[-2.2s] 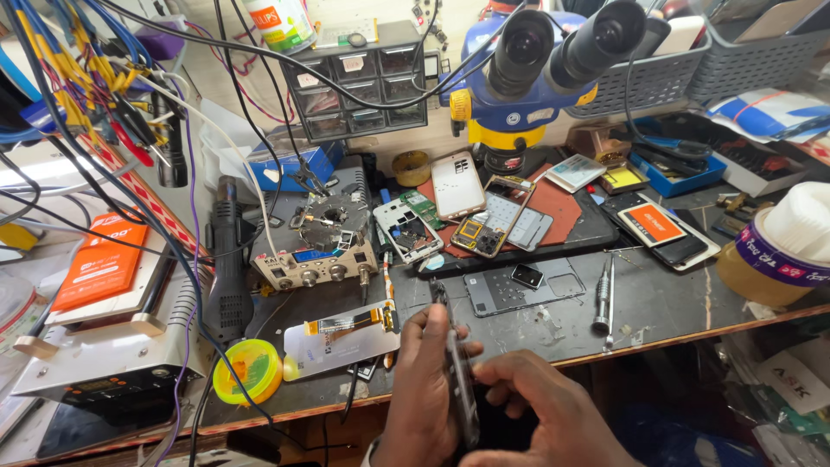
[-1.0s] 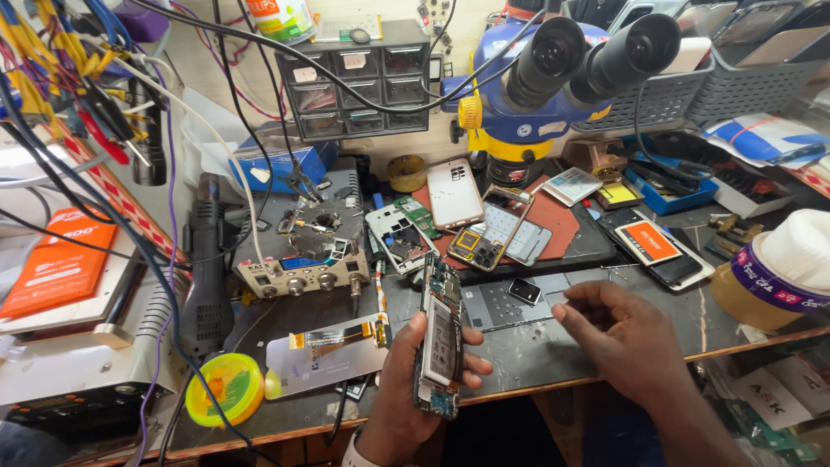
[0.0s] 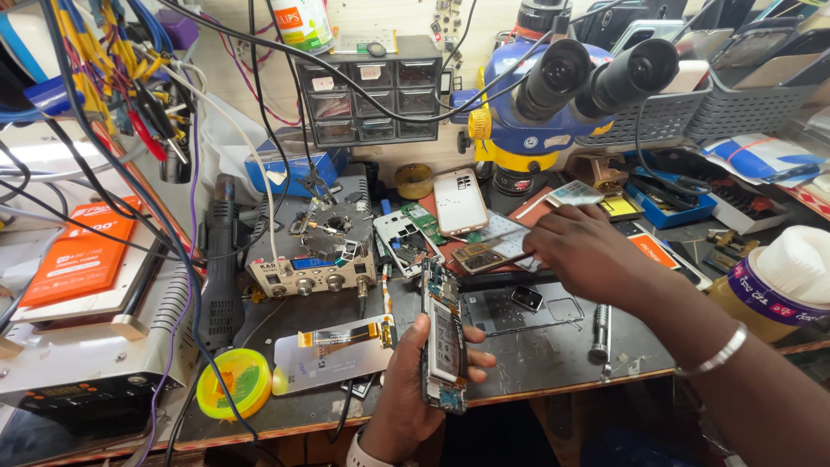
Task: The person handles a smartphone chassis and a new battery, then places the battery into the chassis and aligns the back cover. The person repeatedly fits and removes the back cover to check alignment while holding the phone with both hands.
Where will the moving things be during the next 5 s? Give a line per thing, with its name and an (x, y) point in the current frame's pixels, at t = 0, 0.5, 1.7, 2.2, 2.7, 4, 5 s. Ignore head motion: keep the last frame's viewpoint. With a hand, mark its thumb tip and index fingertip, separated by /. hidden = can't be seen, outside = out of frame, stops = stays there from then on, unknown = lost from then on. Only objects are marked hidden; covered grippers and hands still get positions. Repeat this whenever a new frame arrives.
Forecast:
opened smartphone with printed screen film: (444, 337) (441, 327) (449, 327) (449, 334) (446, 342) (449, 348) (464, 328)
gold phone midframe cover: (497, 250) (496, 278) (458, 323) (456, 329) (447, 340) (450, 348) hidden
left hand: (415, 316)/(463, 323) (422, 324)/(450, 298) (422, 344)/(461, 301) (411, 345)/(454, 299) (402, 325)/(450, 308) (416, 325)/(453, 303) (456, 318)/(446, 290)
right hand: (541, 260)/(532, 252) (515, 305)/(515, 284) (446, 390)/(475, 304) (427, 403)/(477, 296) (425, 387)/(475, 296) (457, 353)/(445, 308) (507, 378)/(492, 306)

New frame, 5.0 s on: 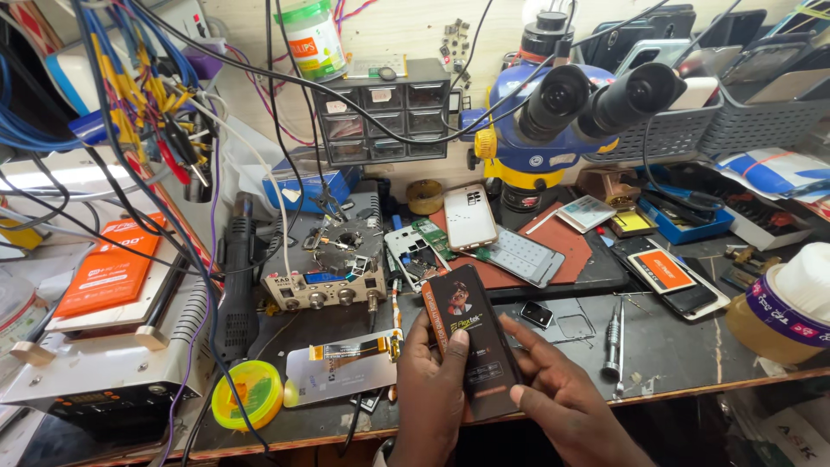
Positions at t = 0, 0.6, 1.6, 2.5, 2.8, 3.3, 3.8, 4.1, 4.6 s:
left hand: (464, 333)/(455, 305) (461, 336)/(453, 303) (461, 337)/(451, 302) (422, 326)/(453, 301) (414, 334)/(443, 298) (414, 340)/(440, 297) (436, 338)/(439, 295) (442, 344)/(439, 299) (440, 346)/(433, 299)
right hand: (515, 396)/(500, 322) (505, 352)/(492, 325) (508, 347)/(493, 322) (495, 414)/(493, 318) (495, 427)/(494, 314) stops

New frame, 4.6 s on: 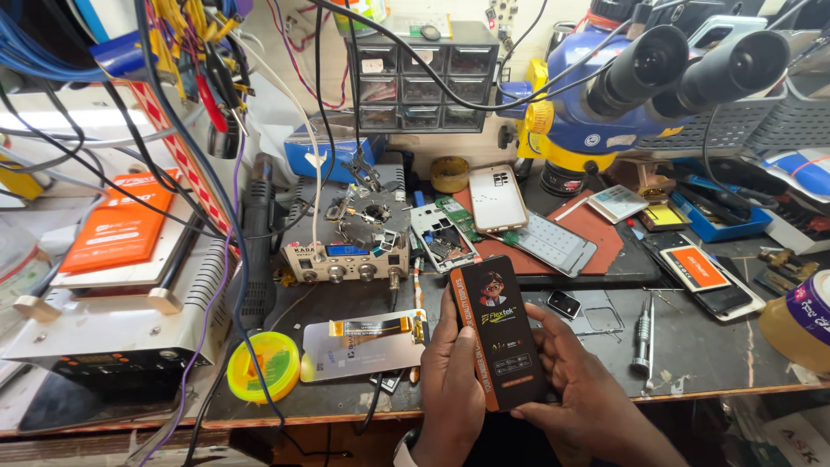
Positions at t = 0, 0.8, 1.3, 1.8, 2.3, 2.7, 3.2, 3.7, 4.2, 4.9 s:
opened smartphone with printed screen film: (498, 333) (497, 333) (468, 352) (468, 363) (489, 379) (495, 378) (496, 375) (496, 362) stops
gold phone midframe cover: hidden hidden (490, 352) (478, 365) (499, 377) (505, 379) (506, 375) (505, 364) (504, 366) (506, 371)
left hand: (467, 330)/(461, 280) (468, 326)/(461, 278) (448, 317)/(496, 307) (417, 326)/(488, 307) (440, 339)/(507, 343) (439, 336)/(504, 337) (444, 337)/(506, 334) (443, 327)/(506, 326) (451, 326)/(513, 330) (447, 329)/(508, 321)
right hand: (516, 414)/(522, 300) (516, 414)/(521, 300) (486, 433)/(495, 344) (521, 415)/(540, 350) (518, 355)/(520, 312) (526, 366)/(529, 335) (521, 374)/(525, 346) (531, 352)/(525, 315) (542, 310)/(527, 300) (490, 347)/(488, 322)

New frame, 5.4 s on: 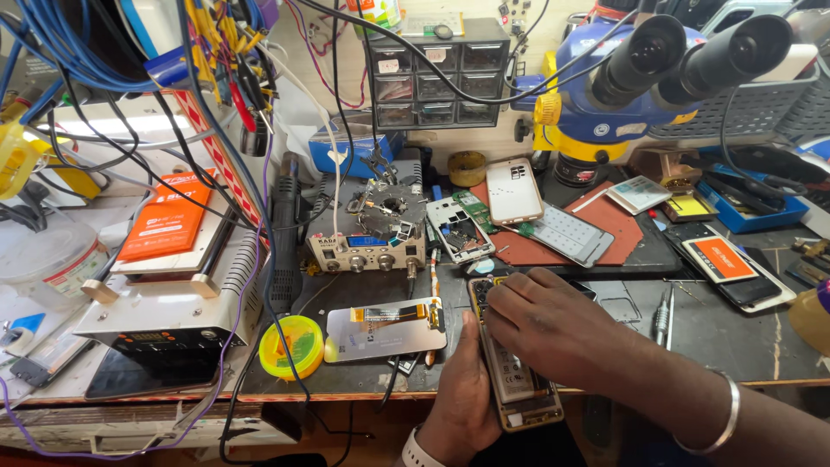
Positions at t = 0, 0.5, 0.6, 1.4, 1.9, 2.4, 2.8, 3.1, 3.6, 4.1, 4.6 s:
opened smartphone with printed screen film: (514, 353) (513, 356) (513, 356) (501, 351) (509, 350) (515, 360) (516, 361) (515, 360) (518, 358) (526, 328) (531, 325)
gold phone midframe cover: (514, 353) (514, 356) (514, 356) (523, 334) (654, 242) (662, 254) stops
left hand: (465, 316)/(520, 307) (465, 314)/(519, 307) (464, 315)/(518, 308) (448, 314)/(524, 315) (465, 316)/(536, 326) (476, 327)/(538, 336) (478, 329)/(539, 340) (478, 326)/(537, 338) (485, 326)/(536, 338) (517, 316)/(517, 278) (507, 338)/(492, 286)
right hand: (509, 342)/(498, 319) (505, 335)/(493, 314) (508, 334)/(495, 313) (560, 354)/(563, 335) (666, 249)/(687, 235) (531, 325)/(526, 302) (533, 325)/(533, 306) (536, 328)/(532, 306) (537, 323)/(532, 307) (553, 404)/(536, 316) (576, 361)/(533, 304)

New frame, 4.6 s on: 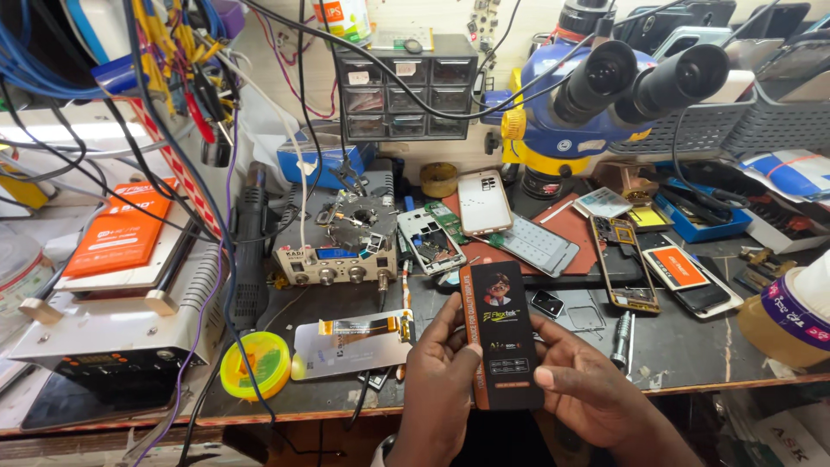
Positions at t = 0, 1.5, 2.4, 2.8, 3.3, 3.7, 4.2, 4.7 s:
opened smartphone with printed screen film: (501, 336) (527, 356) (482, 339) (479, 341) (480, 343) (481, 339) (487, 330) (479, 339)
left hand: (477, 349)/(463, 297) (528, 381)/(508, 324) (436, 334)/(468, 322) (435, 333)/(462, 330) (437, 336)/(460, 337) (440, 333)/(465, 330) (424, 329)/(466, 325) (430, 330)/(458, 324)
right hand: (544, 371)/(503, 315) (578, 388)/(510, 353) (459, 399)/(494, 305) (462, 403)/(506, 308) (464, 404)/(511, 309) (462, 399)/(505, 305) (467, 388)/(501, 305) (465, 403)/(496, 303)

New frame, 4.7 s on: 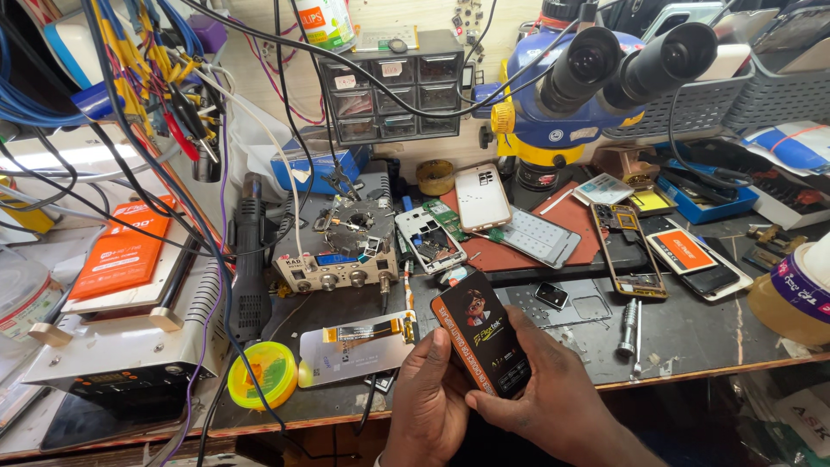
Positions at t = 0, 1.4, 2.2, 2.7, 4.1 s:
opened smartphone with printed screen film: (482, 336) (486, 332) (483, 337) (481, 339) (483, 318)
left hand: (433, 330)/(460, 323) (444, 333)/(470, 332) (442, 338)/(459, 335) (441, 335)/(467, 333) (451, 332)/(474, 308)
right hand: (472, 402)/(498, 299) (472, 393)/(486, 303) (471, 400)/(502, 298) (472, 400)/(499, 293) (471, 378)/(504, 289)

